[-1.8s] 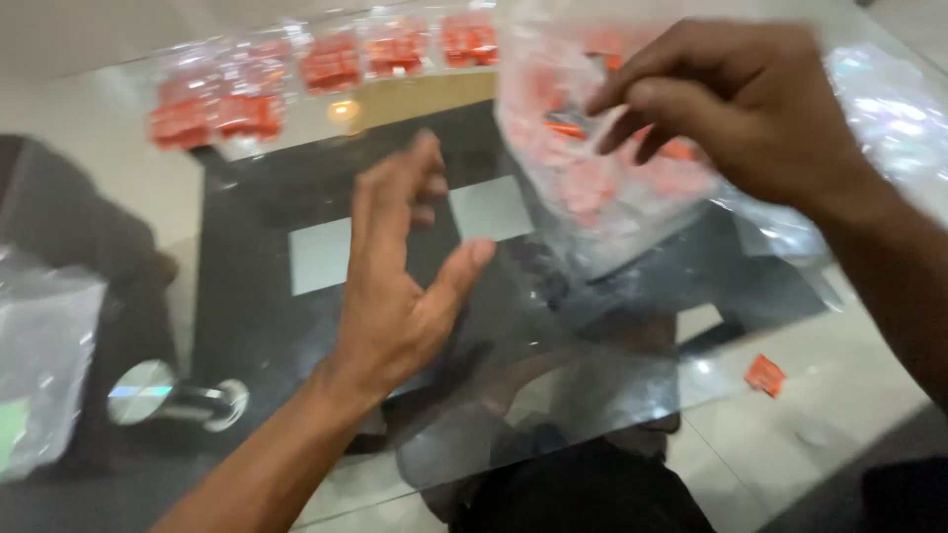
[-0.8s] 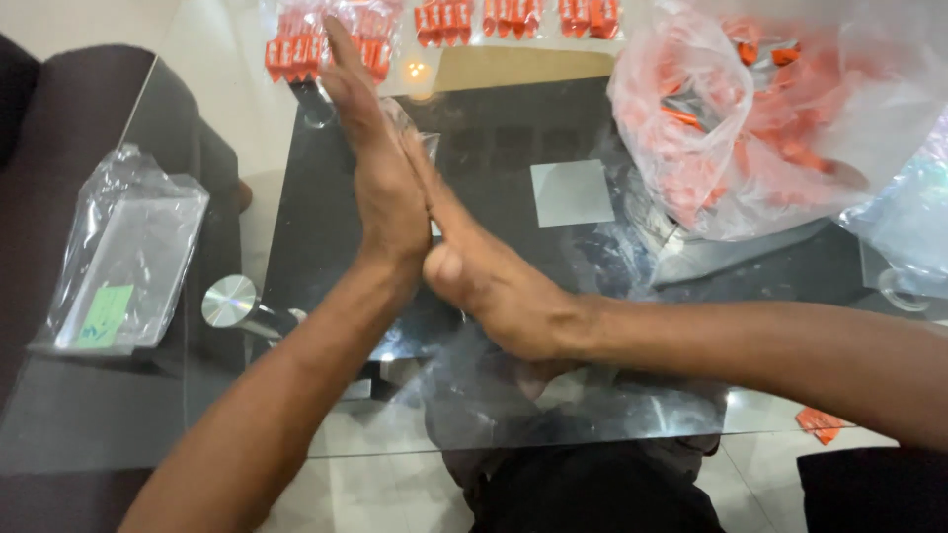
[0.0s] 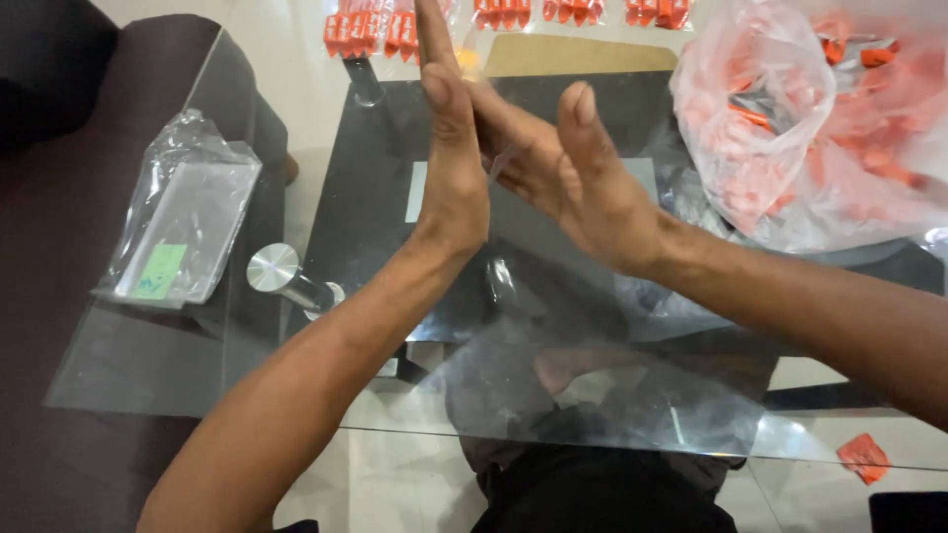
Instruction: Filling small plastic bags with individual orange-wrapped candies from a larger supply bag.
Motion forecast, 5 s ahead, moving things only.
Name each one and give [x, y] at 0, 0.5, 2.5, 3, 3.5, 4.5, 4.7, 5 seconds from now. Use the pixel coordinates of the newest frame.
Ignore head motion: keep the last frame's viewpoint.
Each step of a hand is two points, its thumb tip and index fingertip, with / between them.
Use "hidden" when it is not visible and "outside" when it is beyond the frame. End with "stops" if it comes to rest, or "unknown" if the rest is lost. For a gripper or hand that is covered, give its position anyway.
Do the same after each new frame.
small clear plastic bag: [487, 126] [489, 112] [575, 126] [583, 136] [582, 141] [585, 139] [583, 153] [586, 168]
orange-wrapped candy: hidden hidden hidden hidden hidden hidden outside [798, 22]
left hand: [434, 86]/outside [426, 76]/outside [565, 182]/[566, 34] [568, 191]/[575, 43] [569, 195]/[578, 49] [573, 197]/[577, 55] [572, 206]/[579, 67] [579, 217]/[579, 86]
right hand: [590, 94]/[442, 78] [531, 96]/[454, 95] [612, 122]/[600, 99] unknown

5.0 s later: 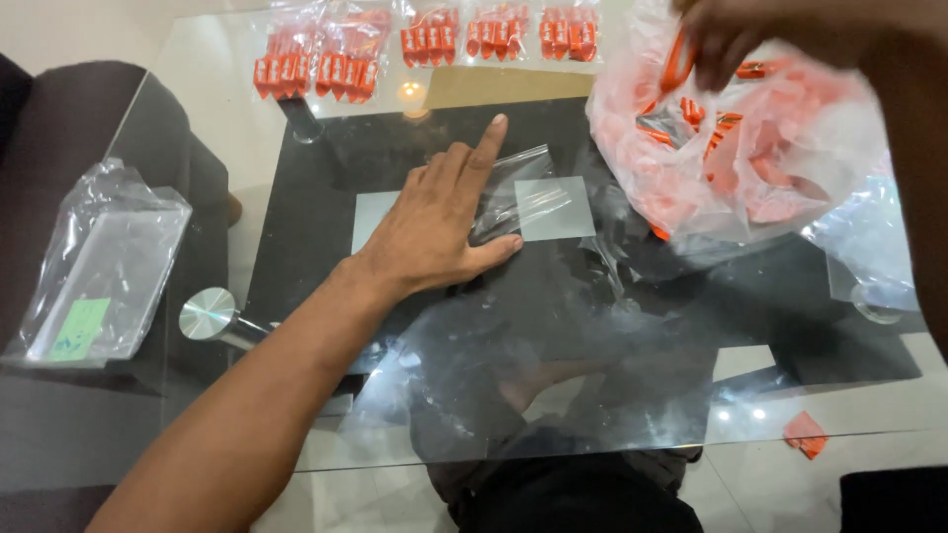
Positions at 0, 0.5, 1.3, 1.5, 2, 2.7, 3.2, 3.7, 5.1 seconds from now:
small clear plastic bag: [515, 195] [520, 196] [529, 203] stops
orange-wrapped candy: [677, 61] [571, 187] [532, 217] stops
left hand: [515, 240]/[499, 122] [529, 249]/[515, 133] [534, 256]/[526, 147] stops
right hand: [669, 56]/[641, 55] [587, 183]/[569, 173] [557, 222]/[558, 208] [550, 227]/[543, 208] [617, 157]/[615, 150] [685, 127]/[688, 125] [649, 103]/[669, 104] [664, 121]/[665, 110] [584, 177]/[563, 182]

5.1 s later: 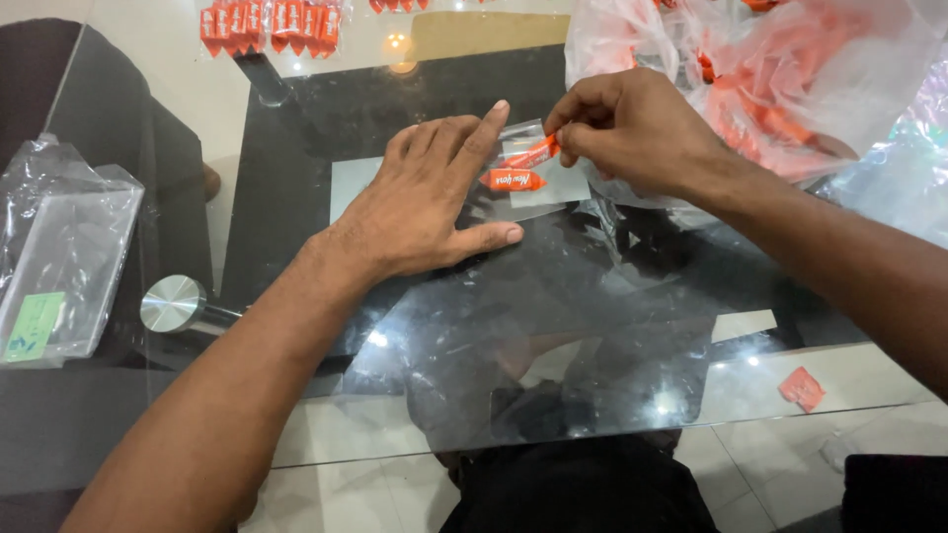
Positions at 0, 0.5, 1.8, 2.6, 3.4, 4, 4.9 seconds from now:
orange-wrapped candy: hidden hidden hidden outside [571, 166] [558, 152] [518, 161]
left hand: [517, 230]/[504, 109] [517, 231]/[507, 112] [514, 231]/[519, 131] stops
right hand: [573, 136]/[549, 143] [562, 153]/[553, 148] [698, 4]/[694, 6] [718, 22]/[725, 4] [606, 176]/[599, 156] [579, 170]/[578, 148] [551, 167]/[551, 153]

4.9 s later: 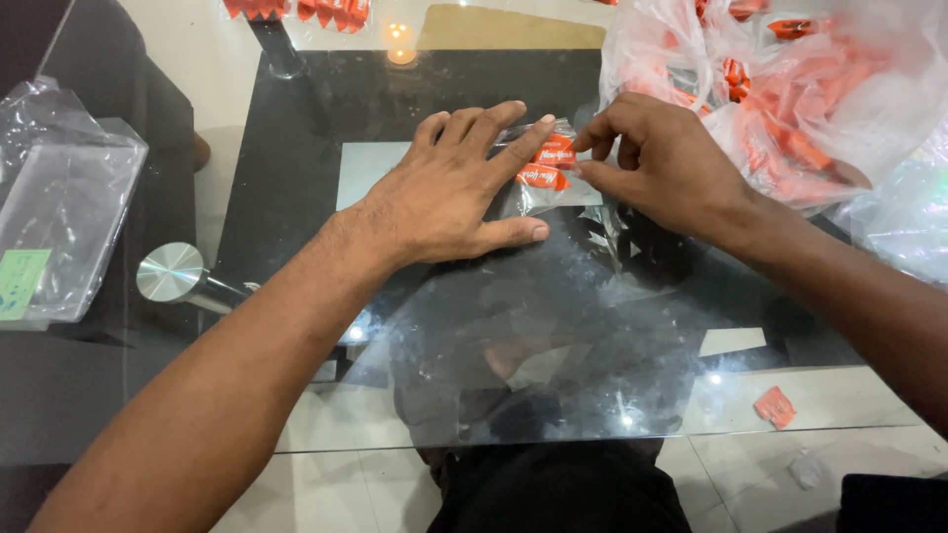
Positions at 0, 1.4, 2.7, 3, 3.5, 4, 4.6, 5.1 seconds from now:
small clear plastic bag: [535, 170] [537, 167] [540, 171] [541, 171] [543, 172] [542, 173] [529, 146] [523, 128]
orange-wrapped candy: [552, 142] [552, 142] [552, 142] [552, 142] [559, 147] [562, 144] [578, 151] [587, 160]
orange-wrapped candy: hidden hidden [582, 190] [577, 194] [571, 196] [562, 196] [543, 194] [529, 181]
left hand: [541, 230]/[551, 123] [542, 230]/[550, 125] [546, 228]/[554, 125] [547, 224]/[555, 122] [511, 188]/[542, 119] [531, 183]/[521, 158] [528, 169]/[538, 165] [549, 204]/[508, 168]
right hand: [580, 166]/[581, 153] [806, 37]/[830, 27] [606, 196]/[588, 175] [609, 196]/[599, 183] [601, 202]/[585, 182] [594, 209]/[582, 188] [571, 207]/[567, 198] [593, 188]/[610, 138]

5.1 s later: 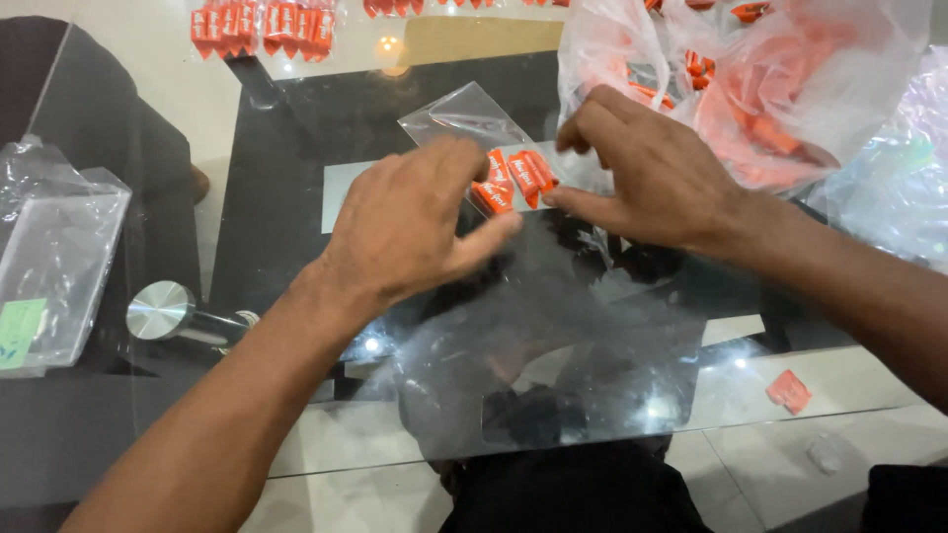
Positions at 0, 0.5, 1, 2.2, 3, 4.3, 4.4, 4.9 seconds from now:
small clear plastic bag: [478, 145] [485, 137] [480, 152] [487, 162] [509, 180] [486, 179] [482, 176] [472, 169]
orange-wrapped candy: [499, 172] [494, 162] [497, 195] [482, 161] [500, 161] [487, 153] [484, 152] [476, 140]
orange-wrapped candy: [541, 172] [531, 169] [525, 176] [516, 160] [532, 180] [509, 181] [502, 182] [494, 174]
orange-wrapped candy: [524, 178] [513, 174] [511, 188] [499, 171] [513, 175] [494, 173] [488, 173] [481, 164]
orange-wrapped candy: [490, 195] hidden hidden [478, 215] [476, 180] [456, 166] [453, 162] [449, 160]
left hand: [511, 217]/[467, 186] [479, 203]/[472, 199] [513, 222]/[489, 182] [492, 218]/[477, 184] [474, 206]/[447, 194] [434, 182]/[415, 181] [417, 193]/[408, 186] [437, 190]/[441, 171]
right hand: [556, 195]/[567, 146] [528, 190]/[539, 168] [527, 199]/[548, 204] [530, 218]/[538, 214] [522, 140]/[502, 122] [525, 161]/[520, 161] [529, 162]/[520, 161] [527, 156]/[511, 150]

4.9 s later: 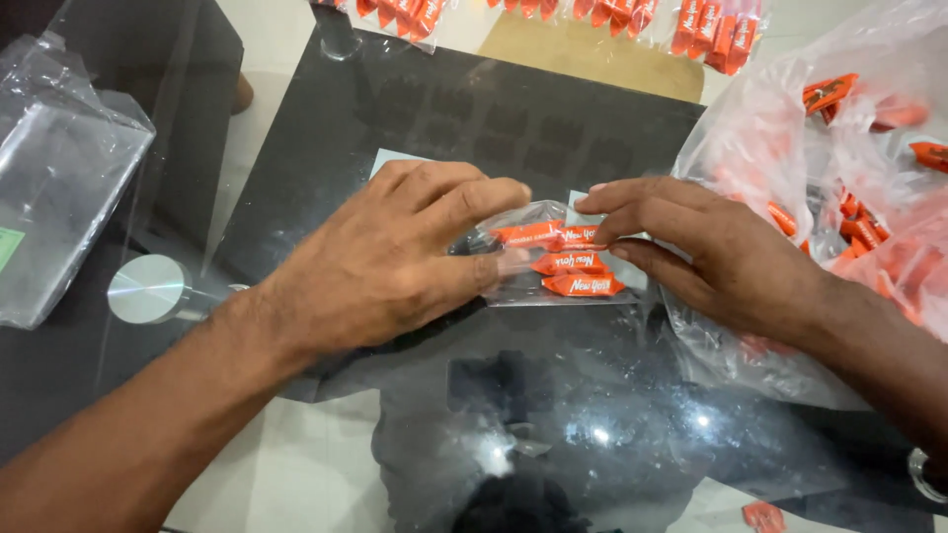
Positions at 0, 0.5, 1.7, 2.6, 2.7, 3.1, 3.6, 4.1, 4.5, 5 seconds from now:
small clear plastic bag: [552, 255] [555, 248] [570, 241] [584, 223] [583, 222] [583, 222] [585, 230] [571, 270] [574, 274] [578, 266]
orange-wrapped candy: [575, 237] [573, 238] [586, 222] [577, 222] [575, 221] [574, 220] [566, 225] [571, 240] [587, 252] [594, 247]
orange-wrapped candy: [582, 286] [577, 276] [573, 270] [613, 246] [612, 245] [613, 243] [604, 252] [579, 293] [614, 284] [620, 282]
orange-wrapped candy: [569, 264] [567, 258] [576, 243] [589, 244] [588, 243] [588, 243] [579, 248] [576, 262] [597, 274] [611, 261]
orange-wrapped candy: [529, 234] [532, 225] [537, 215] [544, 234] [543, 233] [542, 236] [546, 223] [559, 229] [572, 228] [580, 223]
left hand: [505, 270]/[518, 256] [490, 270]/[503, 235] [501, 308]/[535, 218] [533, 354]/[535, 259] [532, 357]/[534, 262] [539, 379]/[499, 284] [564, 421]/[538, 242] [549, 416]/[547, 263] [538, 458]/[519, 351] [550, 485]/[585, 315]
right hand: [620, 256]/[604, 242] [612, 272]/[599, 239] [598, 284]/[584, 272] [538, 324]/[599, 308] [548, 305]/[611, 312] [575, 285]/[613, 322] [577, 301]/[589, 320] [591, 292]/[601, 284] [638, 283]/[591, 219] [639, 283]/[597, 206]

